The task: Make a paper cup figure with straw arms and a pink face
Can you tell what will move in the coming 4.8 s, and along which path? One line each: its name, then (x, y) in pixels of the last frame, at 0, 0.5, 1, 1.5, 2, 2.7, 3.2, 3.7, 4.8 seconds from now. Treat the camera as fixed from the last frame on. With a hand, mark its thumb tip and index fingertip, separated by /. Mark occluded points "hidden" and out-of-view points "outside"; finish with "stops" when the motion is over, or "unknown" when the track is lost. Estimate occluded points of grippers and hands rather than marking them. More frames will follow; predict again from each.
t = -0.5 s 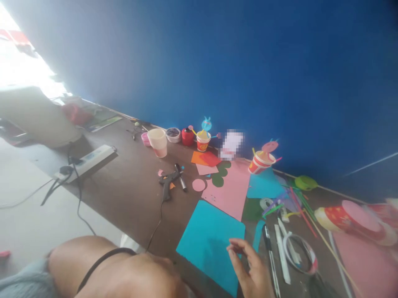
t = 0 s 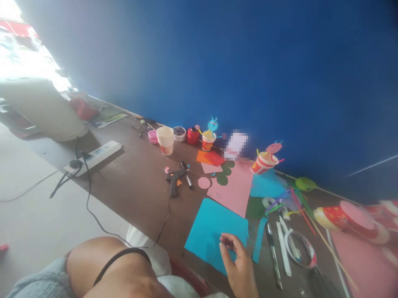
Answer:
pink paper circle: (204, 183) (204, 183) (211, 192) (219, 204) (231, 220) (226, 229) stops
small clear tape roll: (268, 203) (268, 203) (268, 203) (268, 203) (268, 203) (268, 203) (274, 206) (281, 195) (226, 223)
right hand: (223, 245)/(222, 239) (219, 246)/(217, 239) (221, 243)/(217, 238) (219, 243)/(216, 238) (241, 236)/(241, 227) (231, 231)/(231, 226) (270, 205)/(272, 204) (281, 196)/(281, 198) (231, 233)/(226, 225)

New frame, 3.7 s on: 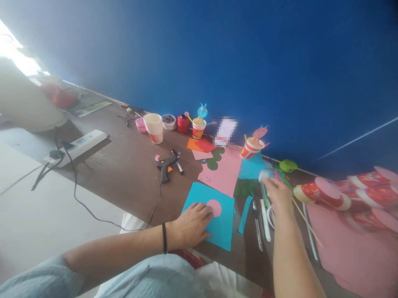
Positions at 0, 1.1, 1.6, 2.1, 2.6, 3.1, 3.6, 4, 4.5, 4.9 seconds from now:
pink paper circle: (214, 208) (214, 208) (214, 207) (215, 208) (207, 180) (205, 179) stops
small clear tape roll: (265, 176) (214, 203) (234, 196) (232, 199) (231, 199) (230, 200) (215, 204) stops
blue paper strip: (244, 214) (244, 214) (245, 214) (245, 214) (216, 225) (215, 224) hidden hidden hidden hidden
left hand: (211, 237)/(216, 218) (207, 244)/(214, 225) (212, 216)/(215, 201) (211, 213)/(214, 207) (208, 185)/(211, 178) (204, 186)/(209, 177) (209, 260)/(215, 239) stops
right hand: (264, 176)/(265, 178) (219, 211)/(214, 205) (235, 204)/(232, 198) (255, 199)/(253, 198) (222, 202)/(218, 201) (232, 206)/(232, 202) (216, 211)/(213, 208) (217, 213)/(218, 204) (219, 211)/(216, 206) (219, 213)/(217, 209)

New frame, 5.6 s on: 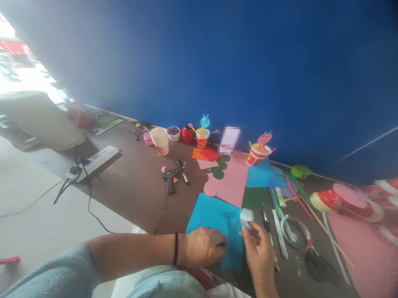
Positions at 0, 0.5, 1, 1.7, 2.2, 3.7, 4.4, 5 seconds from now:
pink paper circle: (210, 189) (210, 189) (210, 187) (211, 190) (214, 226) stops
small clear tape roll: (246, 217) (247, 216) (246, 215) (247, 216) (244, 219) (211, 222) stops
left hand: (222, 265)/(222, 254) (228, 225)/(238, 212) (209, 187)/(212, 178) (213, 187)/(212, 186) (212, 225)/(216, 206) (198, 242)/(199, 240) (198, 240)/(201, 235) (216, 246)/(223, 233)
right hand: (244, 229)/(247, 224) (246, 227)/(248, 222) (246, 226)/(247, 222) (245, 228)/(247, 223) (242, 232)/(243, 226) (213, 233)/(210, 224) (220, 235)/(220, 222) (268, 247)/(272, 253)

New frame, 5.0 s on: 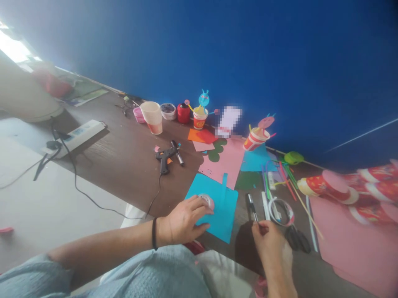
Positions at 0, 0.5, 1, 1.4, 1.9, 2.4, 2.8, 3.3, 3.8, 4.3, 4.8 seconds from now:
black pen: (254, 212) (226, 252) (244, 227) (222, 202) (218, 201) (208, 208) (206, 193) (248, 213) (227, 218) (238, 220) (240, 220)
left hand: (207, 224)/(215, 213) (200, 245)/(192, 239) (190, 218)/(189, 219) (196, 223)/(204, 212) (195, 218)/(204, 212) (196, 220)/(203, 212) (194, 220)/(203, 214) (195, 218)/(202, 213) (195, 211)/(205, 205) (197, 211)/(208, 207) (197, 212)/(206, 208)
right hand: (254, 224)/(257, 229) (224, 248)/(213, 244) (254, 225)/(243, 221) (222, 200)/(217, 202) (217, 199)/(212, 202) (205, 206)/(204, 204) (204, 189)/(206, 198) (243, 210)/(240, 202) (219, 226)/(211, 216) (223, 225)/(216, 216) (225, 223)/(220, 216)

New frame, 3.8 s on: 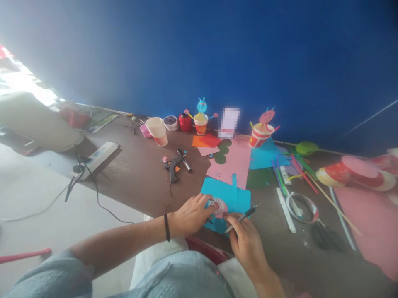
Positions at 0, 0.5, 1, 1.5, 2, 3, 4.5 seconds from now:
small clear tape roll: (215, 206) (222, 208) (221, 208) (222, 209) (221, 213) stops
black pen: (241, 219) (251, 220) (255, 220) (254, 220) (247, 212) (245, 211) (249, 217)
left hand: (208, 215)/(217, 207) (211, 215)/(221, 210) (211, 216)/(220, 211) (213, 217)/(222, 211) (212, 217)/(219, 212) (209, 219)/(217, 211) (209, 224)/(223, 218)
right hand: (235, 228)/(225, 218) (238, 226)/(231, 218) (240, 224)/(235, 218) (240, 223)/(235, 217) (221, 223)/(228, 211) (221, 220)/(228, 204) (250, 213)/(241, 213)

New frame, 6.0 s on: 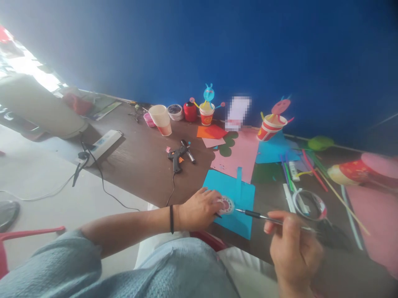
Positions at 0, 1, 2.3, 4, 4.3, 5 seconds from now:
pink paper circle: (224, 205) (224, 205) (224, 205) (234, 181) (232, 178) (235, 184)
small clear tape roll: (226, 205) hidden (207, 159) stops
black pen: (271, 219) (258, 228) (276, 186) stops
black-handled scissors: (333, 233) (333, 233) (333, 233) (264, 221) (259, 220) (249, 216)
left hand: (216, 213)/(225, 209) (223, 218)/(234, 215) (219, 186)/(225, 170) (233, 179)/(233, 183) (235, 184)/(232, 183) (235, 191)/(232, 189)
right hand: (292, 219)/(272, 217) (270, 230)/(250, 227) (251, 226)/(251, 216) (262, 227)/(253, 225) unknown

